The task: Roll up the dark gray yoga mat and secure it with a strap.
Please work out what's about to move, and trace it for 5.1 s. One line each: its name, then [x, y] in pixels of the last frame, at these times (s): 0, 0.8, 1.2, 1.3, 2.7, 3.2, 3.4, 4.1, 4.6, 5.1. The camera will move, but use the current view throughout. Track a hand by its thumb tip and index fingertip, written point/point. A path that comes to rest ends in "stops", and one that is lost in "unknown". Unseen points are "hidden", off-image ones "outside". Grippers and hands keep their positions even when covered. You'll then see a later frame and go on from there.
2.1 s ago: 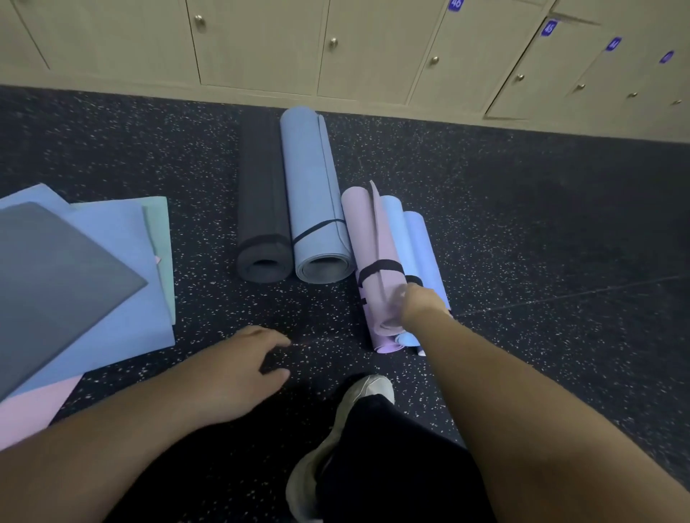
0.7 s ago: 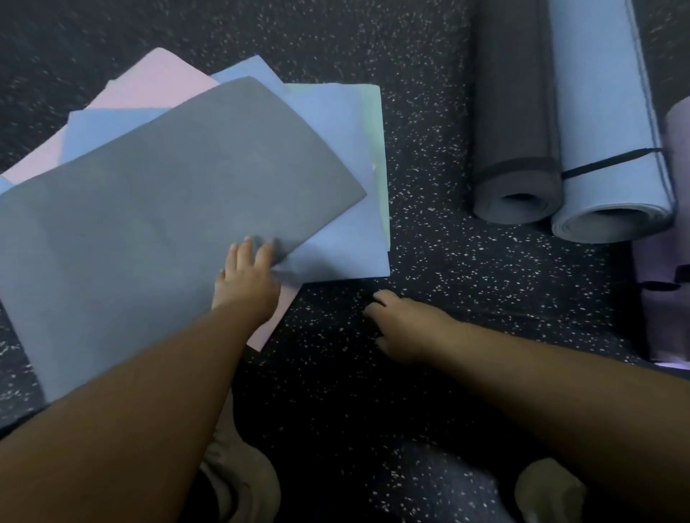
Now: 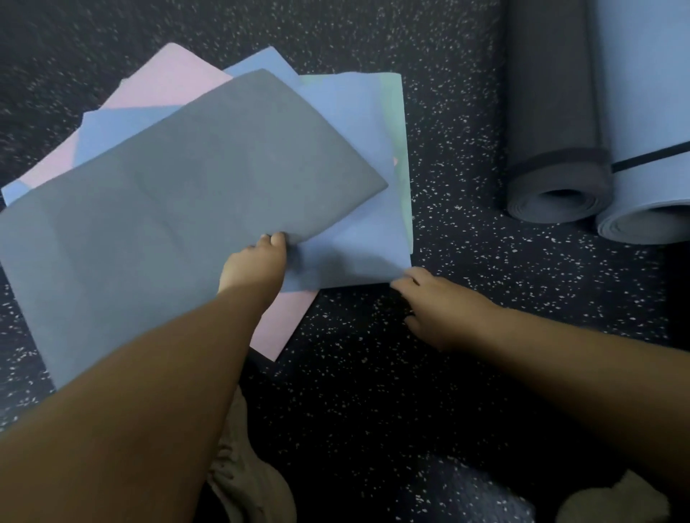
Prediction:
dark gray yoga mat: [178, 216] hidden hidden hidden hidden [614, 398] [493, 285] [470, 309] [476, 274] [384, 252]
left hand: [260, 259]/[270, 236] [92, 418]/[193, 313] unknown
right hand: [407, 312]/[395, 287] [410, 505]/[287, 389] unknown

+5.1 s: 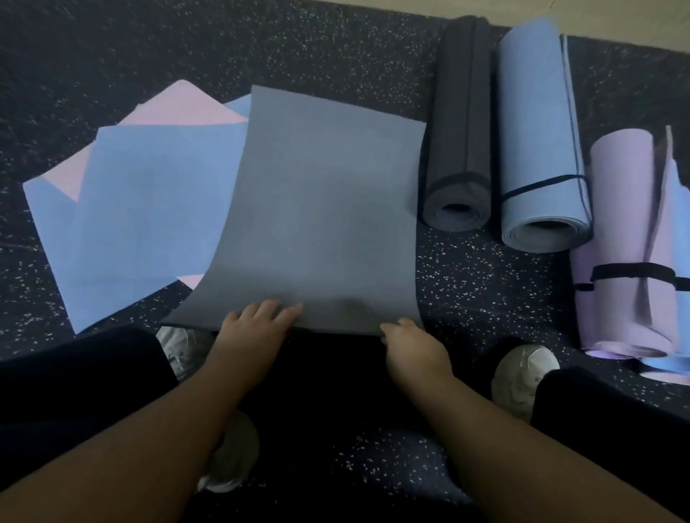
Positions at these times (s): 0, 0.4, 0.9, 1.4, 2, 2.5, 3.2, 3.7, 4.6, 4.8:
dark gray yoga mat: [323, 221] [322, 210] [327, 215] [328, 215] [328, 229] [325, 238] [327, 238] [326, 236] [326, 226] [326, 223]
left hand: [281, 338]/[292, 317] [299, 293]/[292, 295] [305, 291]/[298, 291] [312, 349]/[309, 312] [309, 373]/[310, 339] [317, 332]/[312, 324] [324, 320]/[323, 308] [343, 310]/[328, 279] [342, 292]/[341, 254] [346, 291]/[343, 244]
right hand: [395, 341]/[386, 336] [401, 298]/[393, 292] [395, 303]/[384, 290] [376, 319]/[369, 296] [366, 389]/[364, 347] [357, 338]/[362, 333] [358, 306]/[365, 289] [359, 295]/[367, 278] [353, 299]/[362, 242] [355, 295]/[360, 238]

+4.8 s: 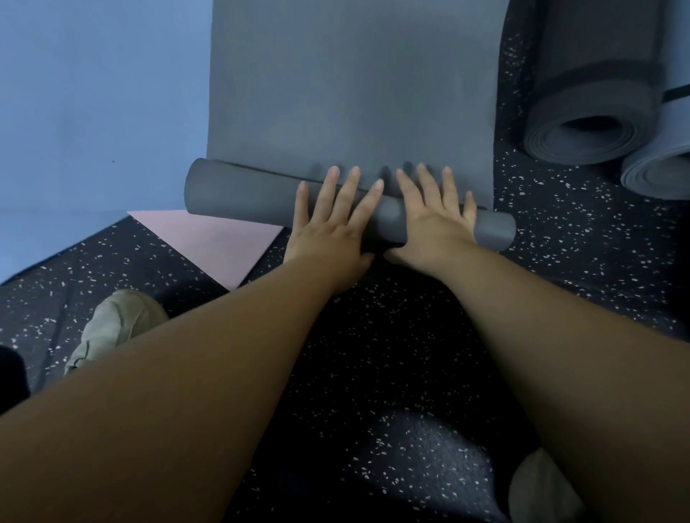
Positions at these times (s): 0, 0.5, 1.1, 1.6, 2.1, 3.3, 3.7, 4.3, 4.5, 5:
dark gray yoga mat: [350, 135] [354, 126] [351, 146] [351, 220] [352, 215] [360, 188] [361, 175] [364, 165] stops
left hand: [375, 246]/[376, 172] [363, 219]/[374, 152] [346, 266]/[361, 220] [345, 355]/[361, 296] [381, 350]/[382, 262] [394, 297]/[400, 205] [388, 280]/[404, 187] [411, 272]/[416, 183] [415, 270]/[414, 181] [408, 267]/[413, 178]
right hand: [386, 250]/[402, 163] [417, 237]/[424, 168] [419, 305]/[418, 244] [416, 402]/[417, 326] [402, 383]/[415, 305] [382, 334]/[421, 245] [381, 283]/[430, 193] [406, 258]/[427, 179] [403, 258]/[425, 176] [406, 248]/[423, 180]

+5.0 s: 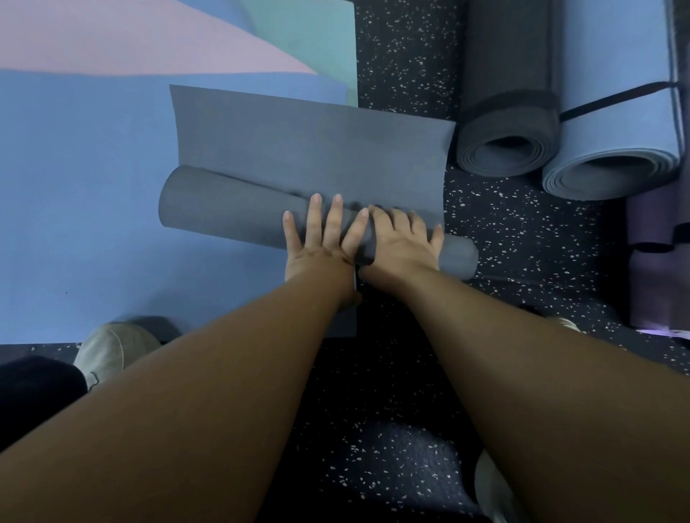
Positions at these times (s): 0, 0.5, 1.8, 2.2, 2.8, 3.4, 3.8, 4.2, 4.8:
dark gray yoga mat: [315, 189] [317, 185] [317, 166] [322, 162] [304, 268] [303, 303] [303, 265] [309, 247] [312, 210]
left hand: [365, 279]/[360, 199] [365, 261]/[365, 180] [342, 228]/[365, 152] [348, 198]/[369, 142] [325, 313]/[337, 261] [336, 341]/[359, 265] [343, 317]/[357, 269] [389, 288]/[375, 232] [366, 253]/[433, 215]
right hand: [362, 262]/[371, 200] [369, 271]/[383, 209] [375, 232]/[390, 160] [395, 229]/[402, 160] [393, 317]/[387, 249] [364, 376]/[398, 300] [381, 324]/[392, 245] [411, 303]/[417, 238] [432, 294]/[459, 212]

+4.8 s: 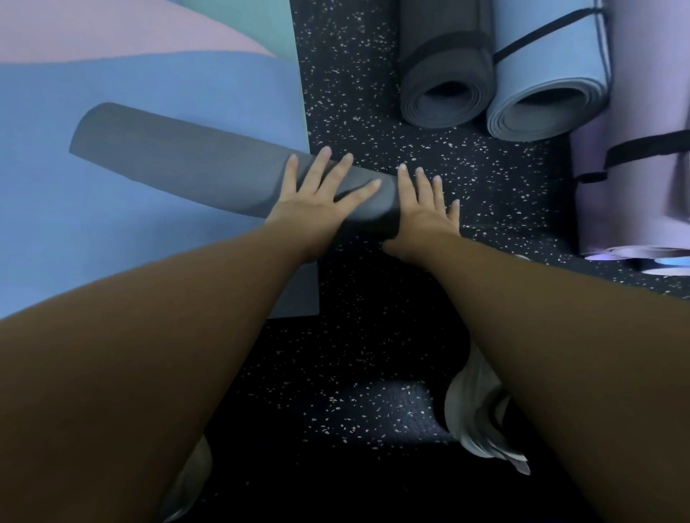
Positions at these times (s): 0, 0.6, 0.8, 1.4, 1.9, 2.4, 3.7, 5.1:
dark gray yoga mat: [259, 178] [258, 176] [249, 180] [242, 172] hidden hidden outside outside
left hand: [319, 216]/[376, 169] [343, 215]/[367, 154] [357, 228]/[392, 172] [308, 208]/[282, 41] unknown
right hand: [388, 247]/[404, 165] [386, 254]/[400, 172] [388, 268]/[403, 186] [329, 161]/outside unknown

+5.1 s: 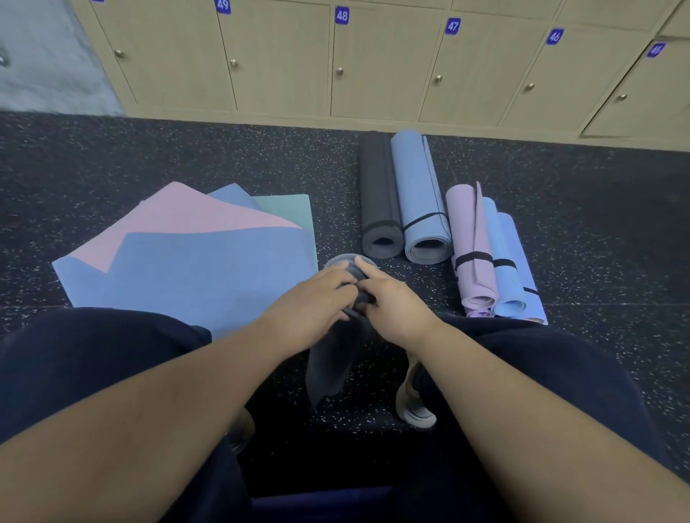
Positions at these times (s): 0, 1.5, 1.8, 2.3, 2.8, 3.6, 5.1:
dark gray yoga mat: [339, 329] [297, 283] [295, 270] [315, 293] [312, 284] [288, 282] [334, 316]
black elastic strap: hidden hidden hidden hidden hidden [367, 302] [366, 286]
left hand: [340, 316]/[351, 310] [290, 295]/[302, 284] [325, 268]/[333, 250] [369, 295]/[377, 285] [365, 286]/[374, 273] [307, 260]/[311, 247] [343, 292]/[351, 275]
right hand: [361, 301]/[343, 288] [324, 289]/[318, 244] [343, 305]/[358, 265] [349, 408]/[336, 383] [333, 454]/[328, 447] [377, 291]/[376, 301] [365, 305]/[360, 248]

